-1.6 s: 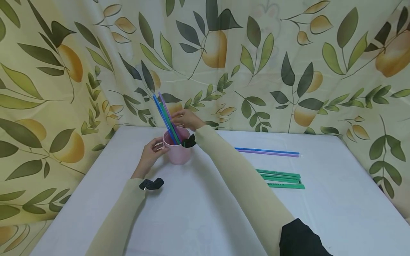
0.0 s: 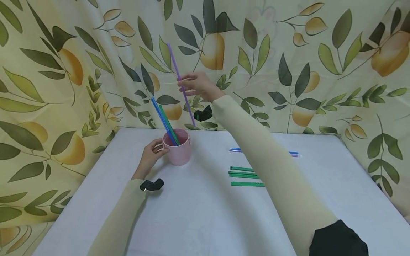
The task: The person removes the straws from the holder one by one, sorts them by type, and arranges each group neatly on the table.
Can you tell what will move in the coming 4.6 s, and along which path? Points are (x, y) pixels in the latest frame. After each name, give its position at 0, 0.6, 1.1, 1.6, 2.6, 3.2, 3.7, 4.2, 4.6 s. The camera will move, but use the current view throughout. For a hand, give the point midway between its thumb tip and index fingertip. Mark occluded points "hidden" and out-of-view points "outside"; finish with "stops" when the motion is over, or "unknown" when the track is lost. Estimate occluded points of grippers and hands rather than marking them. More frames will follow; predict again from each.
purple straw: (182, 85) (217, 105) (247, 127) (258, 132) (262, 144) (264, 145) stops
right hand: (186, 83) (219, 105) (246, 127) (259, 134) (262, 146) (264, 146) (264, 146) (263, 145) (258, 134)

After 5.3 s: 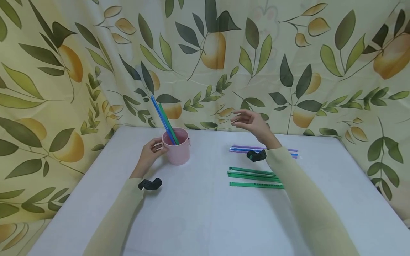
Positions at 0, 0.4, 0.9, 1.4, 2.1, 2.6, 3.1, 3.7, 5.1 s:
green wrapped straw: (170, 127) (170, 127) (170, 127) (170, 127) (170, 127) (172, 126) (175, 116) (178, 104) (222, 119)
right hand: (240, 119) (221, 116) (197, 119) (184, 119) (177, 125) (178, 123) (181, 111) (185, 99) (228, 113)

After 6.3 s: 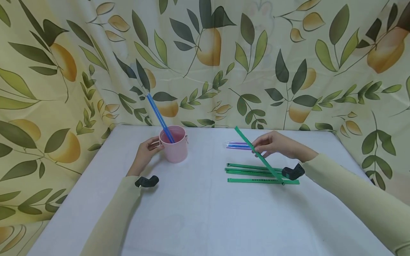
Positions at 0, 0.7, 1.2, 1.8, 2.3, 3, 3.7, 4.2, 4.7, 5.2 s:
green wrapped straw: (259, 155) (264, 169) (262, 172) stops
right hand: (260, 150) (263, 168) (258, 171) (259, 172) (258, 165) (243, 150) (201, 131) (182, 123) (172, 116) (170, 115)

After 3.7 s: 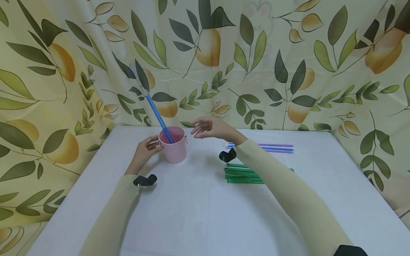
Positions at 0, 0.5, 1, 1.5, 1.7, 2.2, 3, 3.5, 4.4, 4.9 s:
blue straw: (161, 119) (161, 119) (161, 119) (161, 119) (161, 119) (161, 119) (163, 106) (168, 90) (216, 101) (242, 124)
right hand: (201, 131) (181, 123) (172, 116) (170, 115) (170, 120) (169, 121) (169, 106) (175, 91) (222, 102) (246, 123)

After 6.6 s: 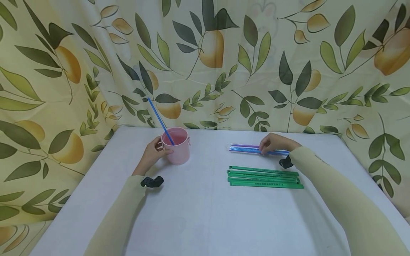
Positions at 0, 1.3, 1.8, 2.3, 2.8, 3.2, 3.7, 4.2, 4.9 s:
right hand: (268, 152) (268, 153) (267, 149) (256, 141) (236, 128) (214, 118) (187, 116) (174, 121) (168, 127)

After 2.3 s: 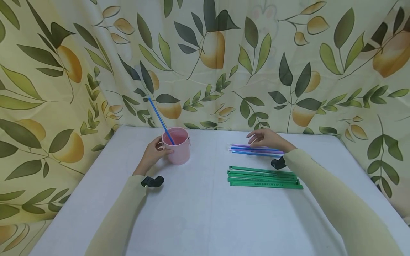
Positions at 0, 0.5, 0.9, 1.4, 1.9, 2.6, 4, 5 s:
blue straw: (162, 123) (162, 123) (162, 123) (162, 123) (162, 123) (159, 124) (165, 98) (215, 131)
right hand: (256, 142) (236, 128) (214, 118) (188, 116) (174, 121) (169, 127) (171, 99) (222, 132)

